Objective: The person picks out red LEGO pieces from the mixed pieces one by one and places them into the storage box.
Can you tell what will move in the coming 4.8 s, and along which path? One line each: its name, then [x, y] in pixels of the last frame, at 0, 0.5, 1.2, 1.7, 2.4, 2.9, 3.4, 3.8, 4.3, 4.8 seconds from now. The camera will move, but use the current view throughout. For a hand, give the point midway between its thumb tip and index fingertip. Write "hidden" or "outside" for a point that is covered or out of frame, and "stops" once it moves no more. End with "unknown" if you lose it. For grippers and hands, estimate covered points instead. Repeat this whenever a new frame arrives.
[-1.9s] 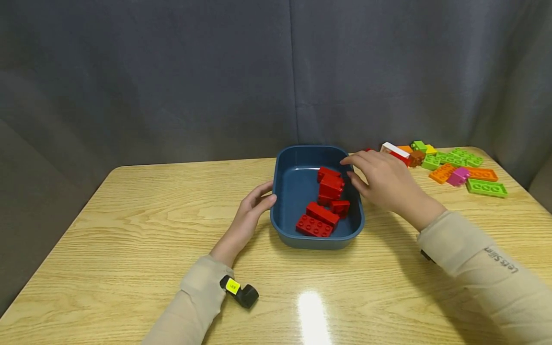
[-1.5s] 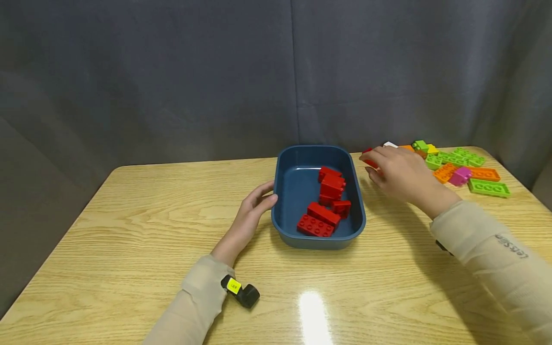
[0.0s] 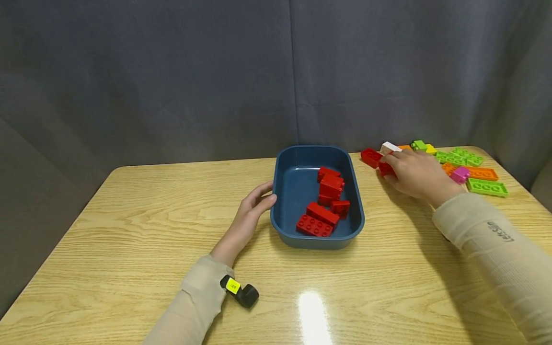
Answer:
red rectangular LEGO brick: [386, 169] [386, 171] [384, 172] [386, 165] [391, 156] [388, 150] [383, 148] [377, 152] [360, 169] [345, 185]
right hand: [379, 169] [380, 172] [378, 174] [377, 166] [377, 155] [374, 148] [368, 145] [362, 150] [345, 169] [333, 185]

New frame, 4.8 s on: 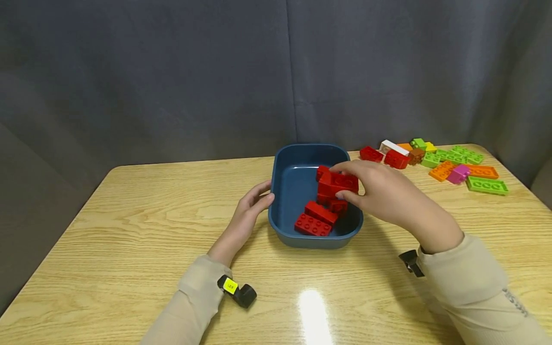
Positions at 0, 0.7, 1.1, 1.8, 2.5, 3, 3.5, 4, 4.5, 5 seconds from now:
red rectangular LEGO brick: [344, 184] [334, 199] [334, 207] [332, 215] [336, 220] [339, 227] stops
right hand: [332, 184] [324, 201] [324, 210] [324, 214] [323, 213] [317, 205] [318, 192] [327, 180] [341, 159] [358, 153]

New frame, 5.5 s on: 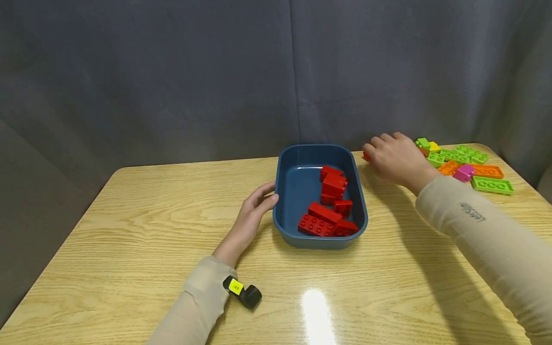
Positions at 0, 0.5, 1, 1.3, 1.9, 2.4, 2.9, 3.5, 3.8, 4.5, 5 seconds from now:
red rectangular LEGO brick: [367, 156] [367, 156] [371, 151] [371, 152] hidden hidden [369, 155] [374, 143] [377, 141] [357, 161] [338, 183]
right hand: [365, 158] [367, 160] [360, 157] [363, 160] [362, 167] [360, 165] [361, 159] [364, 142] [364, 143] [347, 162] [331, 182]

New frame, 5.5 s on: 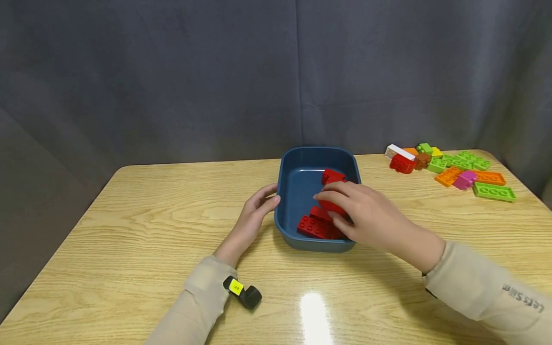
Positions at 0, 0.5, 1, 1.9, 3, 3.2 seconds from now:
red rectangular LEGO brick: [332, 206] [325, 215] [323, 219] stops
right hand: [321, 206] [316, 215] [316, 213] [332, 198] [378, 167] unknown

